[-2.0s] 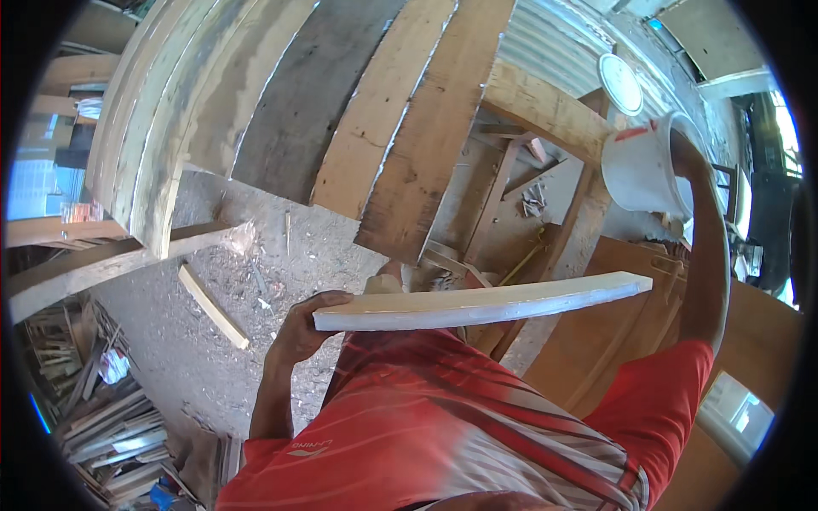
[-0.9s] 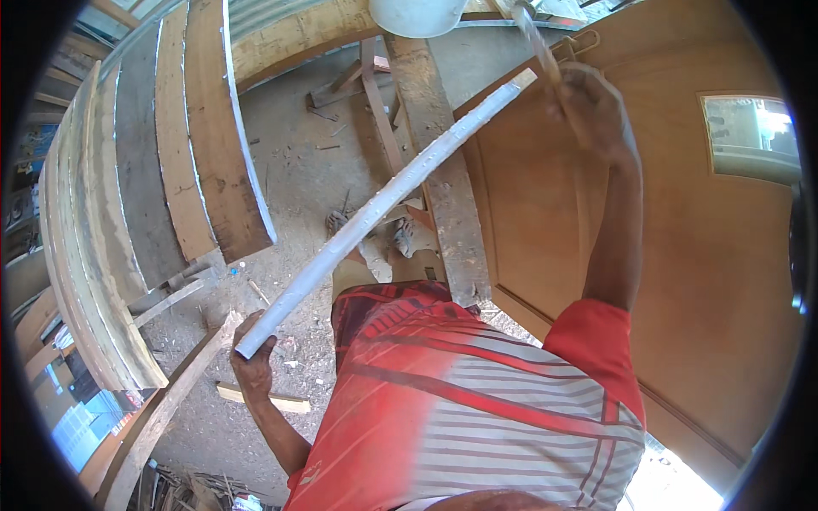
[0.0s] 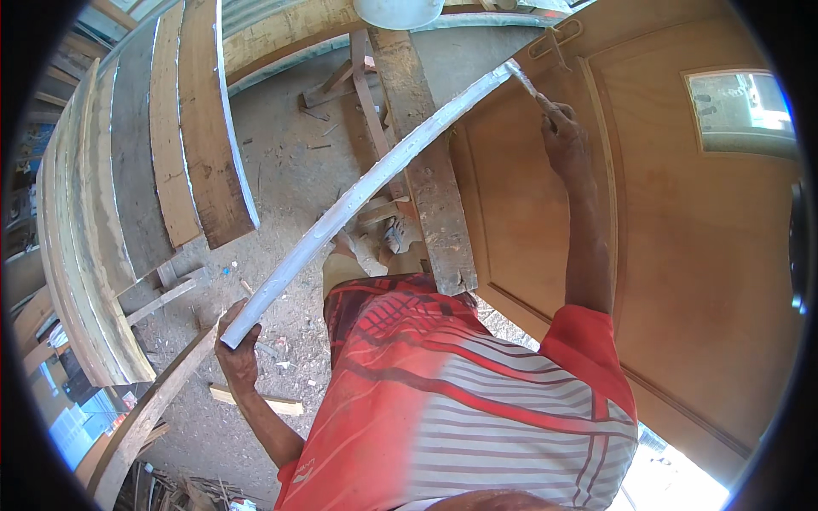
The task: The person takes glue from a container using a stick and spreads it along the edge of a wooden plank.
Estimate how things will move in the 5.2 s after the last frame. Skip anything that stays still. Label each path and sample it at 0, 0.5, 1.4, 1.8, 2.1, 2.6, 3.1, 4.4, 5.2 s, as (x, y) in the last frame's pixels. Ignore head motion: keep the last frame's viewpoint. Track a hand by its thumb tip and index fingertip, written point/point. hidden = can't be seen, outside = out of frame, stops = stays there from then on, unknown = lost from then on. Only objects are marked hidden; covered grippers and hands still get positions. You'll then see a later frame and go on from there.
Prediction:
small wooden glue stick: (534, 92) (537, 90) (537, 90) (515, 96) (502, 103) (536, 86) (527, 89) (470, 103) (440, 163)
right hand: (545, 118)/(540, 95) (547, 115)/(543, 95) (546, 113)/(544, 95) (536, 121)/(529, 98) (527, 126)/(520, 103) (544, 114)/(540, 91) (536, 118)/(529, 97) (471, 132)/(476, 111) (473, 189)/(458, 163)

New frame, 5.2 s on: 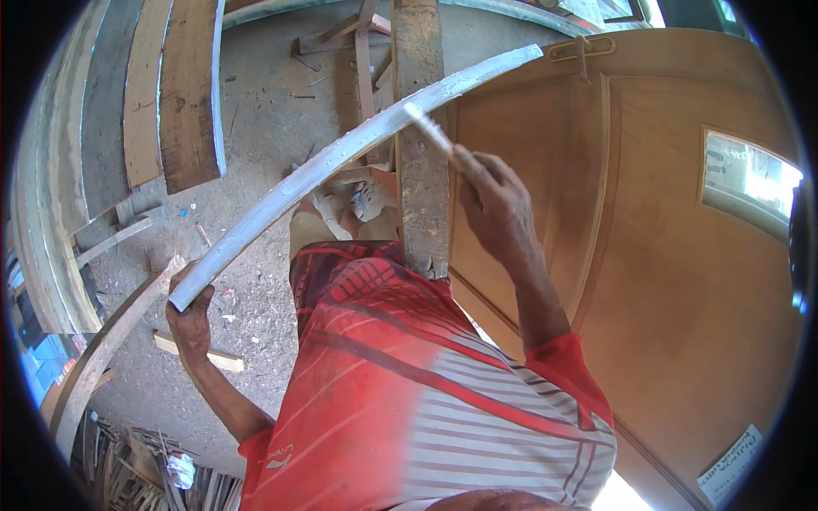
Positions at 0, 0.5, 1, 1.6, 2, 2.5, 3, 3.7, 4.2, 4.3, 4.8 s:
long light wooden plank: (351, 144) (354, 148) (356, 151) (351, 147) (354, 145) (354, 145) (353, 142) (348, 145) (336, 158) (335, 160) (315, 170)
small wooden glue stick: (441, 141) (490, 106) (495, 100) (477, 121) (532, 89) (524, 87) (557, 77) (546, 82) (398, 161) (379, 177) (280, 260)
left hand: (211, 286)/(194, 267) (210, 289)/(195, 268) (209, 289)/(194, 267) (208, 289)/(193, 267) (209, 286)/(193, 266) (205, 286)/(189, 265) (206, 286)/(188, 264) (202, 280)/(187, 258) (208, 278)/(193, 253) (210, 276)/(194, 252) (214, 270)/(200, 246)
right hand: (470, 176)/(461, 146) (500, 154)/(499, 126) (493, 154)/(493, 122) (508, 147)/(502, 121) (542, 119)/(539, 95) (539, 123)/(537, 99) (558, 106)/(559, 85) (551, 112)/(552, 92) (432, 200)/(421, 169) (420, 212)/(405, 181) (329, 273)/(309, 252)

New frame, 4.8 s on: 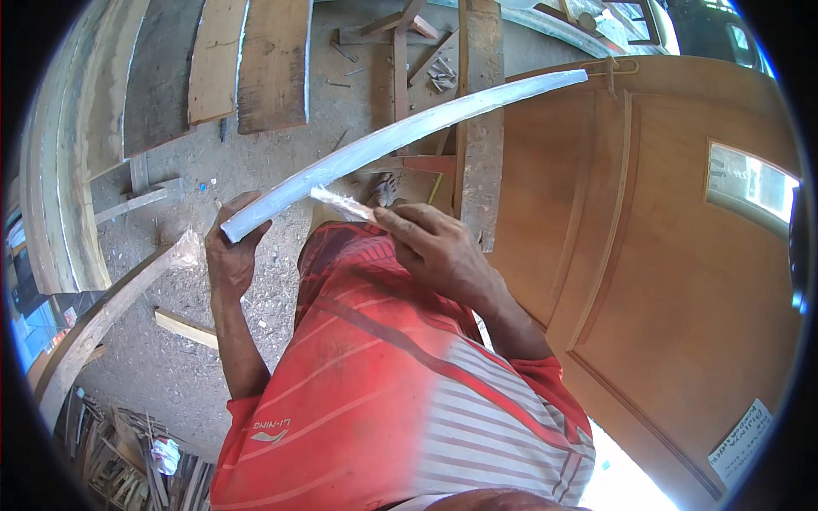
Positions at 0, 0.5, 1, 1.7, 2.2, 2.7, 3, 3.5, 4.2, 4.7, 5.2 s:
long light wooden plank: (390, 137) (385, 142) (382, 147) (393, 134) (398, 131) (396, 128) (397, 128) (394, 127) (398, 132) (402, 151) (401, 154)
small wooden glue stick: (359, 210) (402, 183) (416, 174) (517, 125) (529, 116) (505, 136) (473, 146) (513, 124) (473, 123) (494, 123) (499, 153)
left hand: (268, 223)/(256, 197) (273, 224)/(261, 200) (277, 226)/(266, 203) (273, 225)/(262, 201) (272, 223)/(259, 201) (268, 222)/(255, 201) (270, 222)/(255, 200) (266, 221)/(254, 200) (274, 238)/(258, 213) (288, 251)/(275, 229) (286, 246)/(275, 224)
right hand: (406, 227)/(394, 202) (441, 210)/(431, 183) (446, 214)/(437, 186) (520, 166)/(523, 141) (537, 144)/(539, 126) (519, 164)/(518, 144) (504, 170)/(502, 149) (515, 164)/(518, 144) (457, 135)/(466, 127) (476, 147)/(494, 128) (489, 186)/(501, 163)

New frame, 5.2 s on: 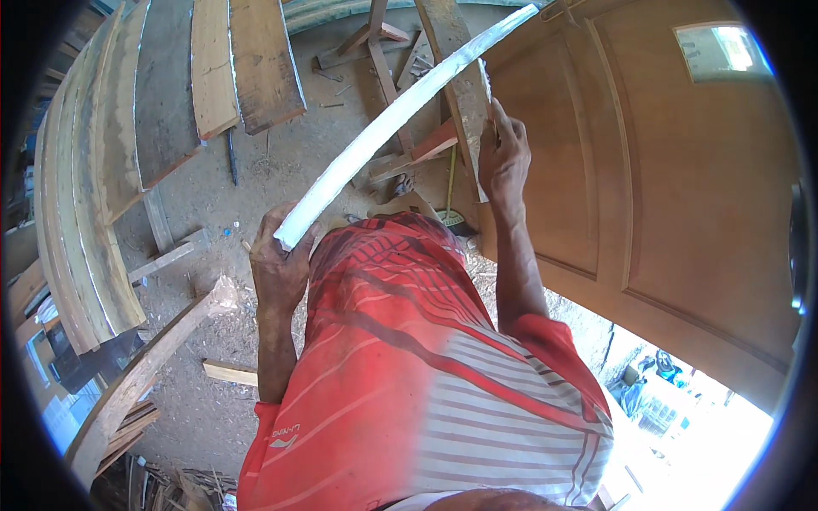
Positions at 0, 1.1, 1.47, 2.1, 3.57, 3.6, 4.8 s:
long light wooden plank: (397, 114) (395, 108) (399, 98) (403, 117) (349, 177) (348, 174) (384, 183)
small wooden glue stick: (487, 93) (484, 81) (550, 53) (513, 47) (523, 22) (518, 18) hidden
left hand: (310, 226)/(296, 207) (306, 221)/(292, 202) (300, 222)/(281, 202) (316, 244)/(298, 219) (245, 350)/(215, 331) (239, 351)/(211, 333) (252, 433)/(211, 402)
right hand: (489, 126)/(492, 102) (508, 107)/(496, 83) (543, 70)/(543, 61) (516, 33)/(504, 28) (499, 32)/(504, 40) (496, 32)/(501, 40) outside

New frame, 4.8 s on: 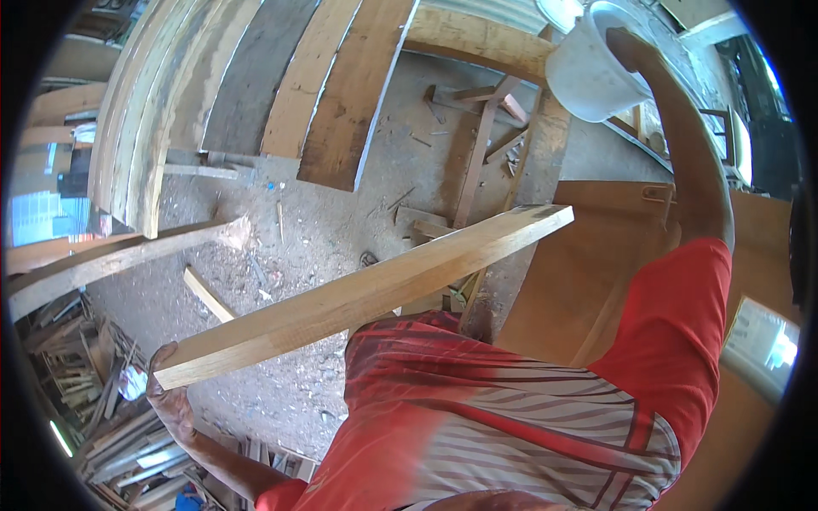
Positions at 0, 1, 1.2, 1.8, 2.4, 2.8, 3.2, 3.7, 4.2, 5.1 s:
long light wooden plank: (387, 284) (387, 279) (377, 273) (334, 262) (320, 270) (325, 264) (330, 252) (337, 243) (337, 245) (356, 238)
small wooden glue stick: hidden (635, 49) (666, 69) (512, 301) (490, 281) (513, 280) (502, 276) (446, 293) (547, 261) (564, 236)
left hand: (186, 396)/(171, 357) (192, 416)/(170, 354) (186, 375)/(173, 343) (189, 335)/(174, 312) (197, 330)/(178, 307) (192, 334)/(175, 310) (184, 339)/(168, 307) (179, 331)/(160, 301) stops
right hand: (611, 46)/(607, 42) (646, 56)/(658, 71) (676, 83)/(670, 85) (514, 319)/(514, 291) (506, 318)/(506, 291) (507, 319)/(508, 290) (499, 314)/(506, 282) (462, 337)/(458, 311) (540, 292)/(548, 263) (567, 270)/(573, 243)

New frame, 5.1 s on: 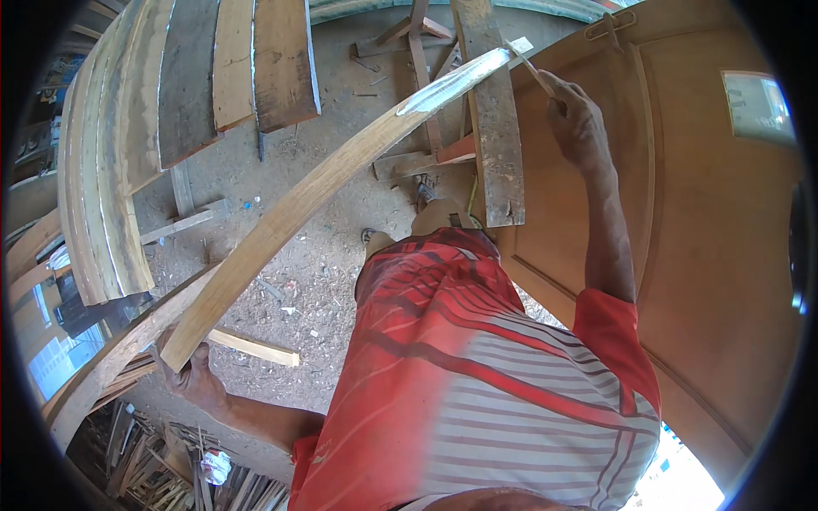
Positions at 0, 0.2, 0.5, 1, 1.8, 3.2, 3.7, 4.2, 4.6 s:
small wooden glue stick: (533, 70) (511, 84) (537, 68) (492, 84) (491, 98) (538, 60) (532, 64) (550, 59) (548, 70)
left hand: (198, 347)/(172, 331) (198, 348)/(168, 330) (204, 347)/(182, 331) (205, 342)/(184, 325) (197, 340)/(179, 326) (208, 332)/(191, 319) (204, 331)/(187, 318) stops
right hand: (553, 99)/(544, 73) (544, 116)/(530, 88) (555, 91)/(546, 66) (527, 122)/(511, 95) (527, 124)/(515, 99) (554, 81)/(548, 63) (548, 93)/(540, 71) (563, 85)/(557, 65) (561, 90)/(554, 72)

